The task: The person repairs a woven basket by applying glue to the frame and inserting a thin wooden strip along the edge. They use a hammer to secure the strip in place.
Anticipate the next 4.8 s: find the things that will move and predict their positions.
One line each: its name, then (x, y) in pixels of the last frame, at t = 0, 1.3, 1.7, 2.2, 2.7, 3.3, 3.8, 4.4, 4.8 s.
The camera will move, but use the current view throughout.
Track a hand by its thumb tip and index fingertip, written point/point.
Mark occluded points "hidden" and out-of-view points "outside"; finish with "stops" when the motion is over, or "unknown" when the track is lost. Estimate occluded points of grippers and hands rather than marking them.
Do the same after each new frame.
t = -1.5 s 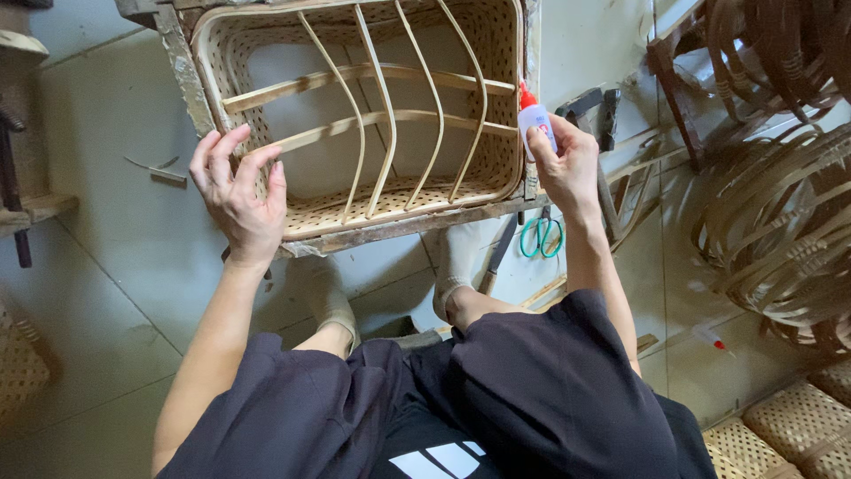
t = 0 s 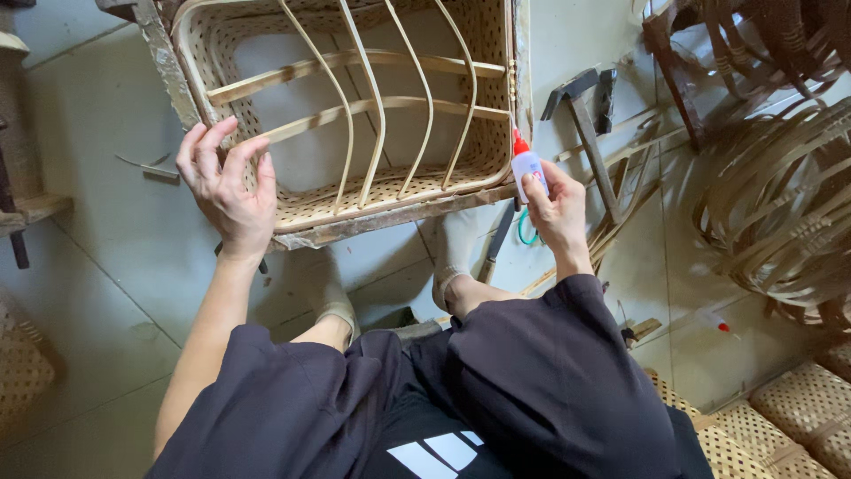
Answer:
small white glue bottle with red nozzle: (528, 170) (525, 209) (520, 199) (507, 184) (524, 181) (461, 189) (465, 191) (429, 196) (418, 202)
woven basket in wooden frame: (348, 104) (345, 102) (349, 108) (350, 111) (357, 112) (356, 114) (359, 113) (365, 111) (366, 111)
left hand: (265, 158)/(264, 149) (263, 161)/(262, 151) (263, 162)/(262, 151) (264, 163)/(263, 152) (234, 159)/(204, 135) (222, 153)/(177, 127) (220, 159)/(181, 134) (222, 160)/(189, 135) (220, 157)/(190, 134)
right hand: (526, 174)/(523, 157) (526, 216)/(521, 203) (521, 217)/(523, 182) (518, 202)/(504, 169) (527, 197)/(514, 164) (476, 203)/(456, 172) (477, 206)/(458, 175) (453, 206)/(422, 180) (437, 220)/(411, 186)

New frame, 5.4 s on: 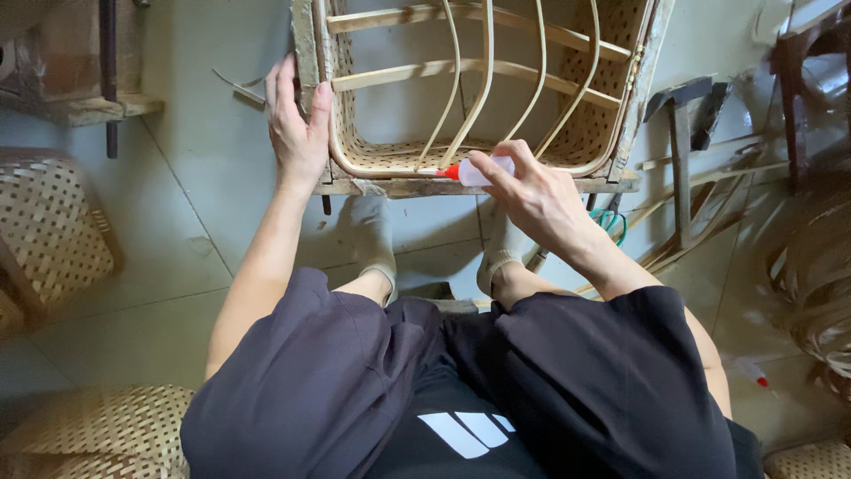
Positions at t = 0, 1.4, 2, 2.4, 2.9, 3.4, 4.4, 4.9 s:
small white glue bottle with red nozzle: (477, 170) (445, 172) (384, 206) (349, 175) (350, 182) (359, 202) (333, 80) (331, 76)
left hand: (323, 86)/(293, 55) (314, 104)/(289, 69) (282, 104)/(275, 71) (287, 104)/(281, 73) stops
right hand: (495, 192)/(474, 154) (466, 189)/(441, 153) (393, 218)/(374, 196) (355, 178)/(337, 179) (357, 181)/(340, 186) (366, 200)/(349, 204) (342, 77)/(324, 87) (342, 72)/(323, 86)

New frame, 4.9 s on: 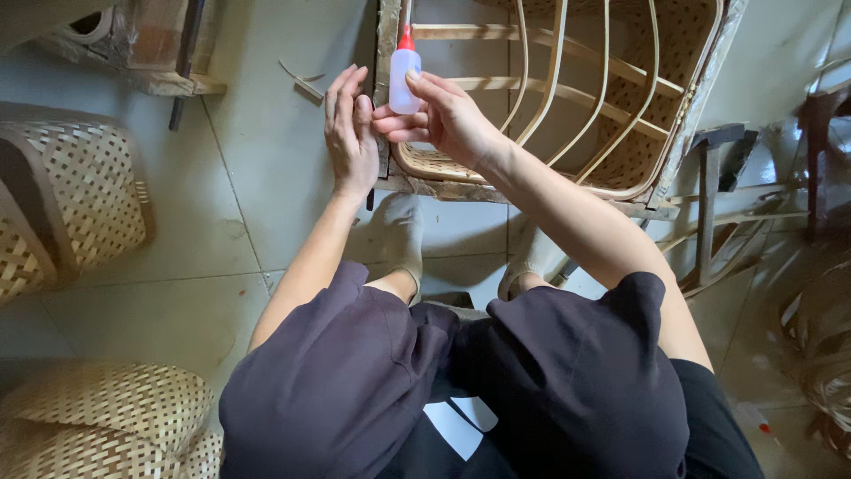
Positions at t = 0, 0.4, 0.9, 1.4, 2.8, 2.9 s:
small white glue bottle with red nozzle: (406, 76) (408, 109) (403, 125) (404, 146) outside outside
right hand: (418, 73)/(394, 84) (419, 111)/(396, 113) (414, 123)/(391, 128) (414, 146)/(391, 147) outside outside

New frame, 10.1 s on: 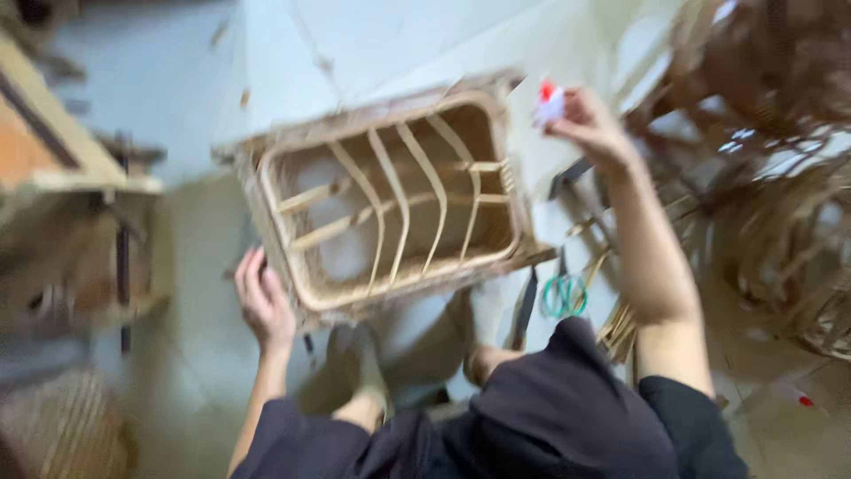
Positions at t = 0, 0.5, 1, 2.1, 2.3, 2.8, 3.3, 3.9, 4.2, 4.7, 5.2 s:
small white glue bottle with red nozzle: (551, 106) (550, 118) (558, 133) hidden hidden hidden (557, 132) (557, 132) (519, 163) (448, 221) (443, 230)
woven basket in wooden frame: (391, 200) (378, 210) (378, 210) (425, 230) (417, 230) (400, 215) (386, 200) (375, 211) (378, 209) (372, 203) (372, 205)
left hand: (267, 273)/(260, 253) (264, 262)/(260, 248) (257, 276)/(256, 255) (257, 262)/(254, 254) (232, 261)/(229, 239) (225, 249)/(212, 237) (261, 242)/(243, 232) (235, 239)/(230, 231) (245, 255)/(243, 242) (259, 255)/(247, 238) (262, 255)/(255, 237)
right hand: (554, 124)/(551, 97) (543, 130)/(550, 106) (546, 134)/(556, 122) (610, 199)/(606, 188) (638, 197)/(632, 186) (629, 148)/(619, 148) (529, 171)/(521, 169) (552, 158)/(599, 130) unknown

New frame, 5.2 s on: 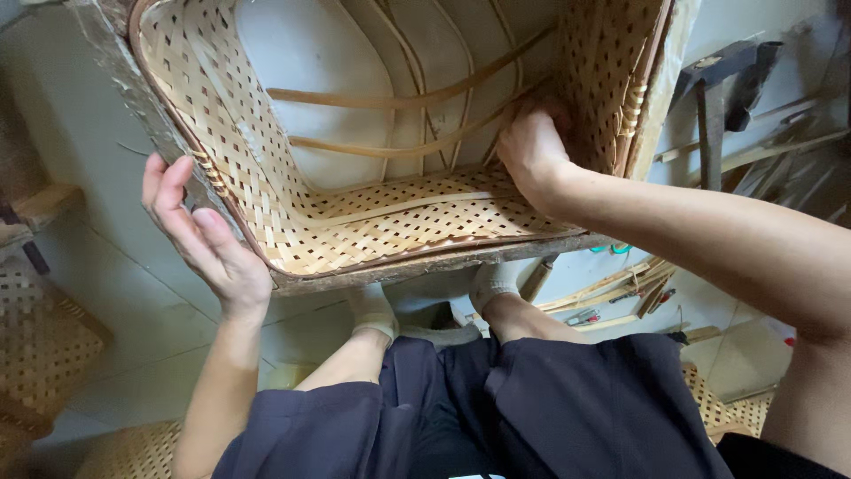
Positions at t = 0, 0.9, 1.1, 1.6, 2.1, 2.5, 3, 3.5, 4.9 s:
small white glue bottle with red nozzle: (497, 157) (474, 165) (464, 165) (457, 167) (412, 167) (377, 167) (336, 166) (335, 161) (336, 26)
woven basket in wooden frame: (392, 113) (405, 109) (407, 105) (410, 105) (417, 109) (418, 108) (424, 111) (423, 116) (422, 118)
left hand: (203, 214)/(185, 165) (207, 212)/(189, 167) (208, 212)/(187, 167) (208, 209)/(192, 165) (208, 206)/(192, 162) (210, 206)/(193, 161) (213, 201)/(194, 161) stops
right hand: (535, 167)/(525, 152) (495, 159)/(490, 146) (485, 169)/(482, 152) (482, 181)/(474, 158) (396, 183)/(381, 167) (387, 170)/(384, 163) (355, 170)/(351, 147) (347, 167)/(356, 149) (336, 42)/(338, 2)

